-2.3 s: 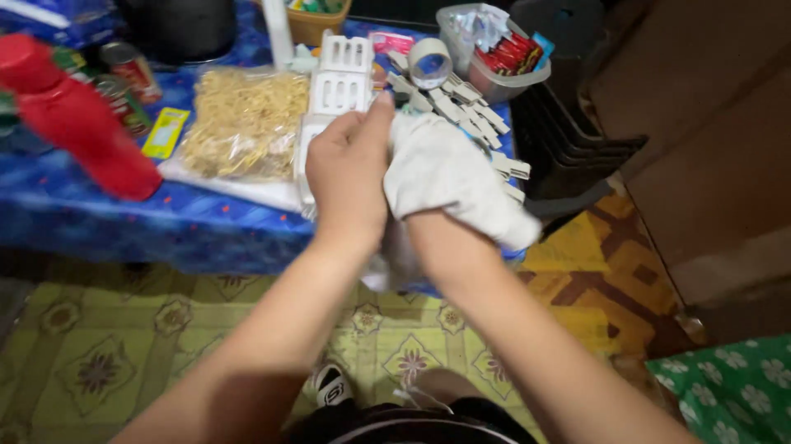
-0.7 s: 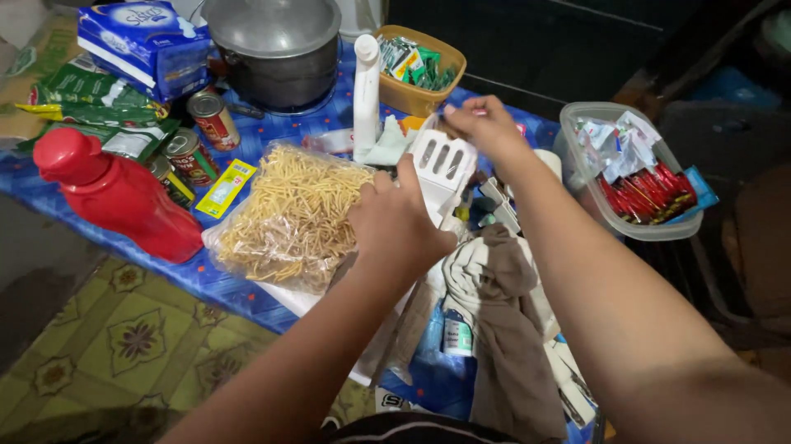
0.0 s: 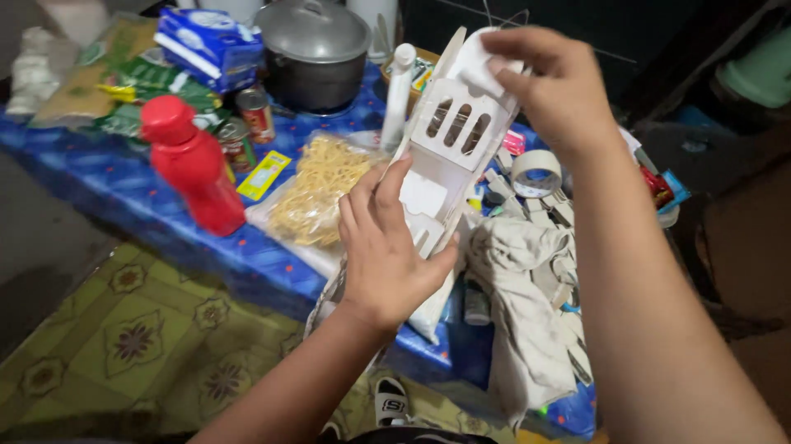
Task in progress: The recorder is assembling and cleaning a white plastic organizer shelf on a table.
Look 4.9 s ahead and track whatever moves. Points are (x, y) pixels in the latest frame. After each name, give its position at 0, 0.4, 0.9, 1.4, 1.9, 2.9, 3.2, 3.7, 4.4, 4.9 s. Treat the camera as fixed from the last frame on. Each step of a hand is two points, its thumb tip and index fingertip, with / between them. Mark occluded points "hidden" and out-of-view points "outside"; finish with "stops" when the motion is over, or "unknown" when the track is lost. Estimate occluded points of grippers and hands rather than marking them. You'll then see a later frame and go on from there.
white plastic organizer shelf: (426, 185) (411, 234) (422, 236) (413, 239) (411, 204) stops
white cleaning cloth: (525, 302) (525, 302) (497, 273) (591, 238) outside outside outside outside outside outside
left hand: (451, 239)/(401, 156) (425, 289)/(360, 209) (453, 247)/(405, 174) (452, 214)/(392, 167) outside/(262, 387) outside outside outside outside unknown
right hand: (490, 75)/(486, 50) (498, 195)/(486, 177) (482, 274)/(492, 256) (680, 178)/(642, 169) outside outside outside outside unknown

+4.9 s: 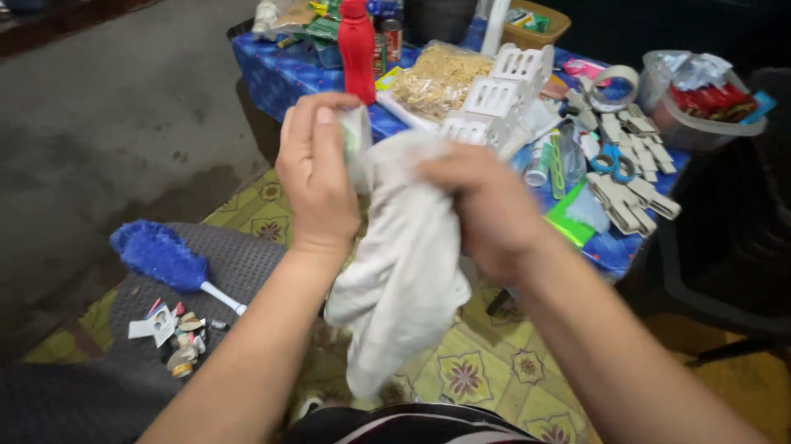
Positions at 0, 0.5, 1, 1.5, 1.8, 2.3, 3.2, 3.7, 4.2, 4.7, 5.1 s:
white cleaning cloth: (398, 261) (378, 182) (367, 217) (381, 191) (412, 191) (410, 207) (394, 230) (368, 199) (378, 160) (368, 210) (383, 168)
small translucent plastic cup: (355, 146) (349, 129) (327, 103) (336, 93) (358, 106) (371, 98) (359, 134) (357, 128) (356, 122) (334, 124) (347, 133)
left hand: (324, 113)/(350, 108) (329, 85)/(359, 96) (303, 62)/(330, 72) (357, 83)/(356, 58) (346, 69)/(375, 66) (401, 103)/(363, 72) (387, 150)/(389, 118) (373, 162)/(371, 130) (376, 96)/(376, 150) (329, 81)/(357, 105) (324, 33)/(383, 87)
right hand: (422, 168)/(399, 168) (375, 79)/(362, 92) (391, 94)/(364, 114) (401, 92)/(395, 94) (449, 85)/(424, 93) (468, 99)/(442, 98) (427, 106)/(407, 109) (374, 79)/(375, 95) (414, 91)/(414, 81) (391, 119)/(397, 110) (353, 94)/(360, 72)

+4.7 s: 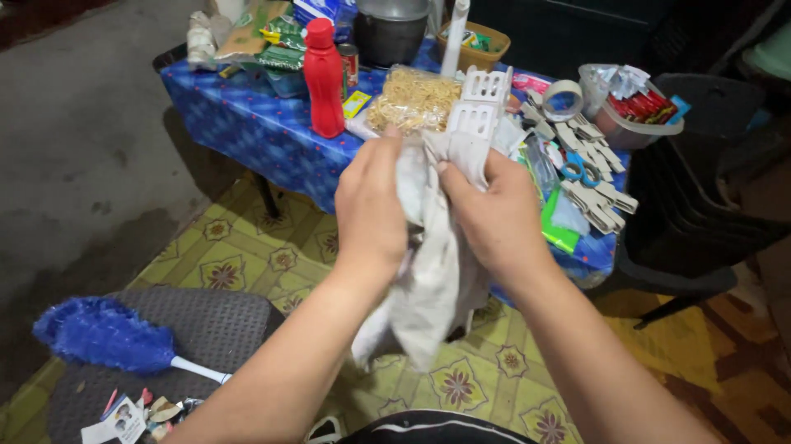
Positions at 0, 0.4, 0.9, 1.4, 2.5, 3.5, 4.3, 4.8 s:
white plastic organizer shelf: (476, 117) (476, 117) (476, 117) (476, 117) (476, 117) (476, 117) (476, 117) (470, 79)
white cleaning cloth: (430, 259) (465, 220) (444, 302) (462, 249) (423, 277) (437, 235) (479, 243) (474, 235)
small translucent plastic cup: (412, 183) (421, 190) (423, 167) (428, 162) (427, 170) (433, 171) (420, 113) (470, 96)
left hand: (388, 136)/(407, 154) (385, 89)/(441, 135) (419, 94)/(420, 130) (401, 106)/(430, 121) (451, 177)/(423, 102) (396, 150)/(399, 157) (411, 111)/(403, 92) (462, 87)/(458, 71)
right hand: (446, 164)/(442, 152) (422, 148)/(427, 124) (449, 188)/(448, 169) (445, 159)/(456, 157) (526, 113)/(472, 108) (470, 143)/(424, 142) (500, 143)/(494, 187) (447, 183)/(464, 220)

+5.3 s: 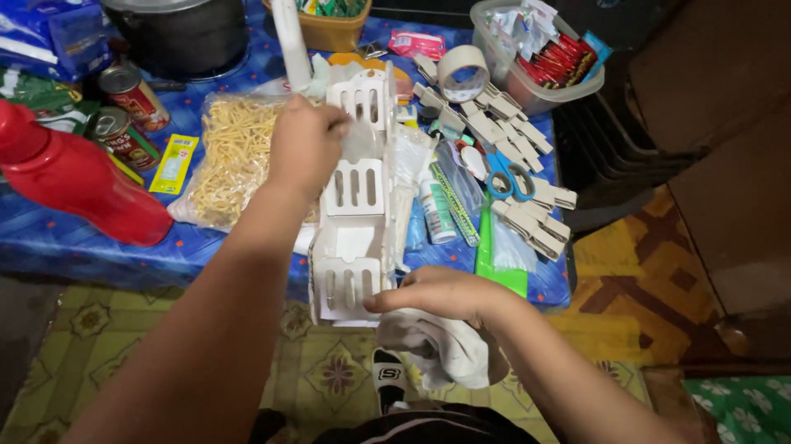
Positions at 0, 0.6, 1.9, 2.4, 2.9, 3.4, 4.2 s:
white plastic organizer shelf: (353, 195) (349, 197) (266, 392) stops
white cleaning cloth: (439, 345) (435, 333) outside outside outside outside outside
left hand: (344, 129)/(348, 118) (340, 138)/(341, 129) outside outside outside outside outside
right hand: (374, 306)/(402, 321) (374, 287)/(394, 315) outside outside outside outside outside

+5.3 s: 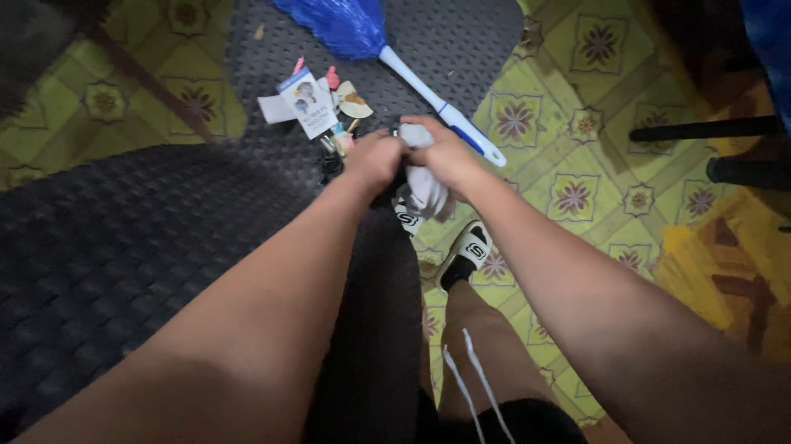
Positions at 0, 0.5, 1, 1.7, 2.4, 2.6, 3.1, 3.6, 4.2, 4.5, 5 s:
white cleaning cloth: (423, 179) (465, 212) (612, 365) (726, 339) (553, 320) (526, 275) (513, 262) (516, 192) (473, 206) (472, 183) (542, 261)
bunch of small black USB drives: hidden hidden (576, 274) (501, 170) (455, 283) (437, 264) (537, 162) (540, 71) hidden hidden hidden
left hand: (403, 155)/(400, 152) (468, 128)/(466, 143) (543, 137)/(612, 221) (549, 189)/(536, 163) (536, 299)/(546, 288) (526, 261)/(534, 261) (618, 136)/(509, 199) (634, 5)/(496, 99) outside/(533, 56) outside/(387, 46) (636, 80)/(639, 109)
right hand: (408, 159)/(405, 125) (496, 122)/(482, 127) (665, 273)/(645, 252) outside (546, 250)/(530, 212) (516, 192)/(528, 178) (554, 190)/(567, 159) (537, 97)/(550, 63) (489, 90)/(468, 108) (581, 72)/(493, 74) (670, 124)/(586, 109)

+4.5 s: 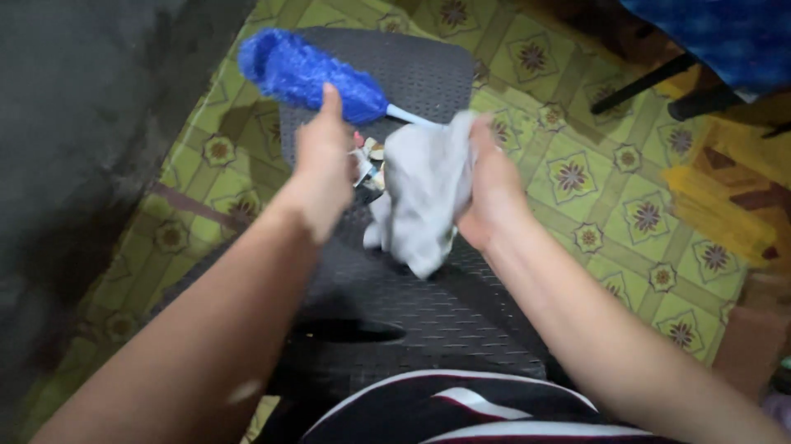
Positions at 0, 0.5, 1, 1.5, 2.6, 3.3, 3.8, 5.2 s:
white cleaning cloth: (423, 191) (473, 220) (472, 227) (501, 228) (419, 230) (429, 248) (432, 240) (505, 258)
bunch of small black USB drives: hidden hidden hidden hidden hidden hidden (347, 202) (535, 195)
photo ID card: (327, 173) (327, 173) (327, 173) (327, 173) (328, 213) (349, 226) stops
left hand: (330, 86)/(356, 132) (488, 112)/(507, 120) (444, 153)/(476, 164) (339, 209)/(334, 209) (311, 205)/(313, 192) (365, 198)/(361, 192) (359, 203)/(349, 201) (557, 218)/(559, 203)
right hand: (453, 120)/(413, 133) (501, 132)/(465, 136) (481, 165)/(450, 178) (499, 196)/(509, 203) (403, 205)/(404, 186) (398, 240)/(385, 200) (425, 223)/(430, 203) (579, 174)/(557, 176)

